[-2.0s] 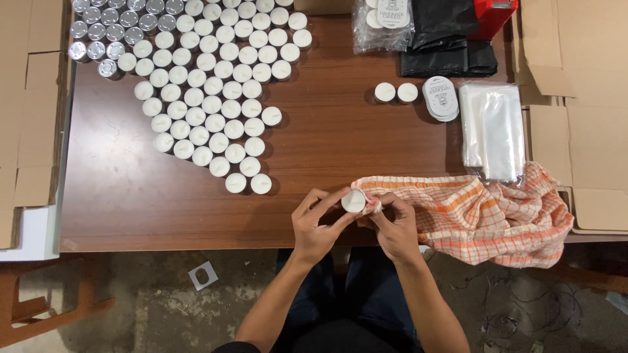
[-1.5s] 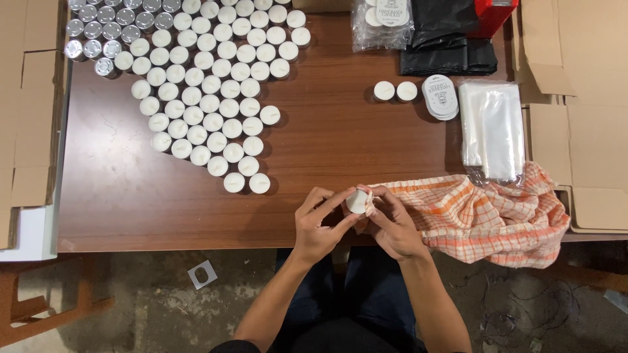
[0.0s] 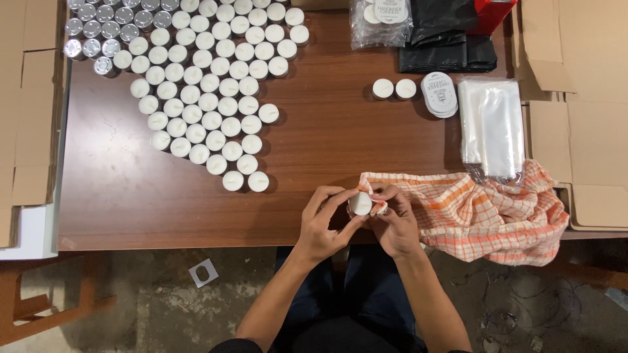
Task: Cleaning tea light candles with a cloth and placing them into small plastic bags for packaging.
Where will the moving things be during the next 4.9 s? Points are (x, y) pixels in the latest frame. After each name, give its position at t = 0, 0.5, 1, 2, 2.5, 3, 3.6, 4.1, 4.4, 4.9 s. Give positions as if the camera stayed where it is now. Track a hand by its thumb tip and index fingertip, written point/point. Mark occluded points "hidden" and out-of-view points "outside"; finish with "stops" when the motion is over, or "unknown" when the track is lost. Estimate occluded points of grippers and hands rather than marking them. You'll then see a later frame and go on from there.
white tea light candle: (360, 203) (351, 199) (349, 189) (359, 90) stops
white tea light candle: (268, 113) (268, 113) (268, 113) (268, 113) (268, 113) (267, 116) (334, 174) (354, 199) (347, 200) (351, 205)
left hand: (363, 211)/(356, 191) (357, 207)/(346, 186) (355, 197)/(343, 175) (361, 104)/(354, 85) (345, 117)/(327, 94) (268, 132)/(261, 111) (338, 191)/(331, 161) (357, 212)/(351, 185) (350, 211)/(343, 189) (350, 216)/(343, 195)
right hand: (376, 208)/(376, 202) (364, 204)/(363, 197) (377, 199)/(377, 196) (383, 204)/(386, 200) (383, 205)/(387, 202) (385, 205)/(388, 202) (386, 203)/(391, 191) (367, 203)/(363, 184) (365, 206)/(363, 199) (364, 212)/(358, 193)

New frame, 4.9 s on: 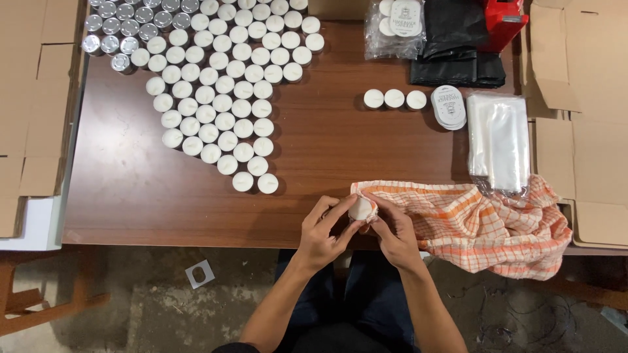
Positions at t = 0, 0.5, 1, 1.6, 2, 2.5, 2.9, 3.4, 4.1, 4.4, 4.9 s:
white tea light candle: (360, 208) (361, 210) (356, 207) (365, 211) (376, 215) (372, 220) (365, 218) (369, 218) (363, 212) (354, 193) (339, 107)
left hand: (358, 219)/(353, 197) (360, 218)/(356, 198) (359, 213)/(351, 196) (368, 220)/(361, 199) (378, 226)/(374, 202) (371, 228)/(369, 207) (366, 228)/(362, 205) (369, 227)/(366, 205) (365, 220)/(360, 198) (356, 202)/(347, 180) (344, 119)/(335, 100)
right hand: (372, 216)/(366, 197) (372, 220)/(368, 206) (369, 215)/(373, 215) (380, 222)/(369, 197) (388, 218)/(387, 206) (384, 228)/(380, 209) (378, 229)/(376, 208) (380, 221)/(379, 214) (376, 221)/(373, 209) (378, 212)/(384, 206) (382, 215)/(388, 210)

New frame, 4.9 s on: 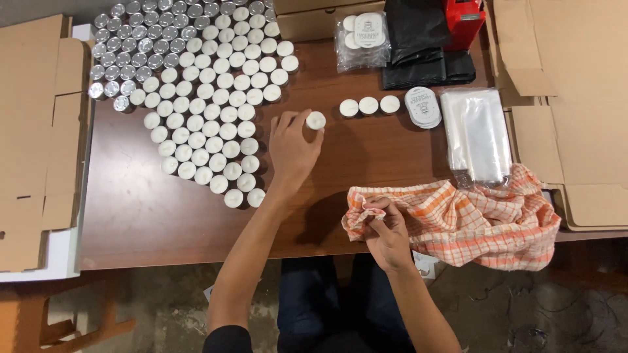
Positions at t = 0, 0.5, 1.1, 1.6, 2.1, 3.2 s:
orange and white checked cloth: (463, 222) (469, 217) (465, 215) (461, 221) (453, 230) (598, 156)
white tea light candle: (315, 121) (326, 113) stops
left hand: (320, 131)/(310, 115) (331, 124)/(321, 108) (338, 122)/(324, 105) (339, 124)/(320, 103) (351, 139)/(346, 123) (357, 142)/(362, 132)
right hand: (366, 218)/(371, 213) (366, 223)/(369, 215) (365, 224)/(369, 216) (374, 211)/(371, 212) (394, 235)/(402, 220) (557, 151)/(589, 128)

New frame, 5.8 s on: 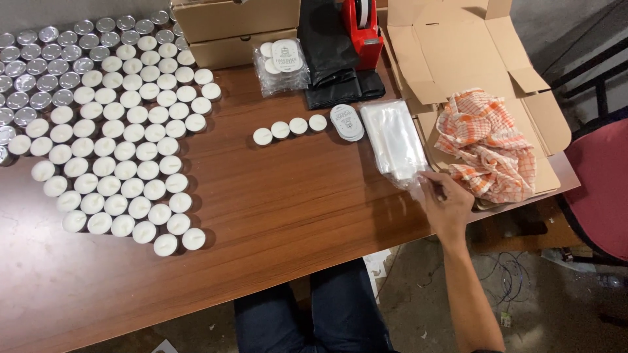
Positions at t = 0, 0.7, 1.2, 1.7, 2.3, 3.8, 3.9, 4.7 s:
small clear plastic bag: (400, 149) (404, 158) (406, 166) (450, 222) (300, 202) (280, 181) (280, 183) (266, 170)
right hand: (422, 179)/(420, 177) (431, 183)/(428, 180) (419, 203)/(419, 198) (487, 253)/(485, 250) (331, 163)/(325, 163) (302, 161)/(309, 147) (299, 163)/(302, 140) (302, 133)/(305, 110)

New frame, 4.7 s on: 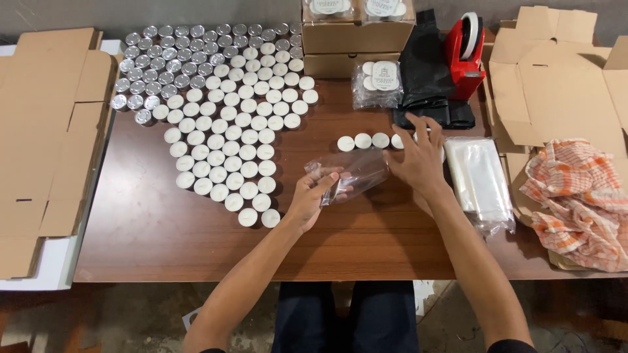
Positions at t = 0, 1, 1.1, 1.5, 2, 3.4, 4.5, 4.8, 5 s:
white tea light candle: (381, 140) (390, 162) (390, 160) (392, 151) (390, 164) (380, 179) (348, 174) (346, 175) (341, 175)
small clear plastic bag: (349, 176) (345, 173) (345, 173) (345, 174) (349, 175) (356, 184) (363, 185) stops
left hand: (337, 174)/(341, 168) (334, 170)/(340, 164) (334, 170)/(340, 165) (335, 171)/(339, 164) (337, 173)/(342, 167) (341, 177)/(350, 168) (347, 186)/(357, 173) stops
right hand: (387, 150)/(396, 130) (389, 177)/(391, 153) (387, 175)/(390, 150) (387, 163)/(396, 142) (389, 180)/(387, 154) (383, 191)/(379, 170) (383, 187)/(361, 183) (384, 182)/(353, 173) (383, 180)/(355, 170)

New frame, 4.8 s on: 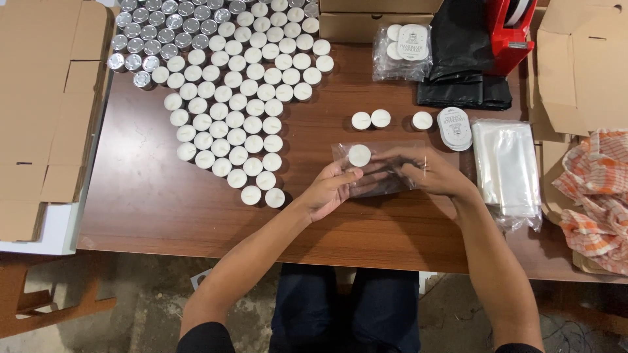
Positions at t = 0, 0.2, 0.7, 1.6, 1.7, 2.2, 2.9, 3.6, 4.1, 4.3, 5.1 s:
white tea light candle: (381, 118) (381, 118) (381, 118) (406, 131) (423, 124) (402, 152) (390, 168) (384, 159) (369, 177) (365, 175) (347, 164)
white tea light candle: (359, 155) (354, 155) (341, 142) (340, 142) (340, 143) (348, 147) (352, 152) (349, 150) (356, 155) (354, 153) (339, 144)
small clear plastic bag: (380, 169) (379, 170) (372, 151) (369, 151) (369, 152) (373, 159) (372, 167) (374, 160) (382, 165) (379, 163) (368, 151)
left hand: (362, 171)/(374, 152) (364, 169)/(375, 153) (335, 144)/(353, 139) (328, 141)/(349, 140) (329, 141)/(349, 141) (336, 145)/(355, 144) (340, 149)/(359, 147) (338, 148)/(356, 147) (342, 152)/(363, 151) (343, 150)/(362, 150) (331, 143)/(348, 144)
right hand: (401, 166)/(368, 154) (401, 164)/(370, 151) (429, 131)/(419, 124) (400, 143)/(412, 125) (416, 138)/(429, 118) (402, 167)/(403, 139) (396, 179)/(386, 154) (397, 159)/(393, 150) (406, 168)/(380, 167) (405, 156)/(378, 171) (419, 125)/(432, 111)

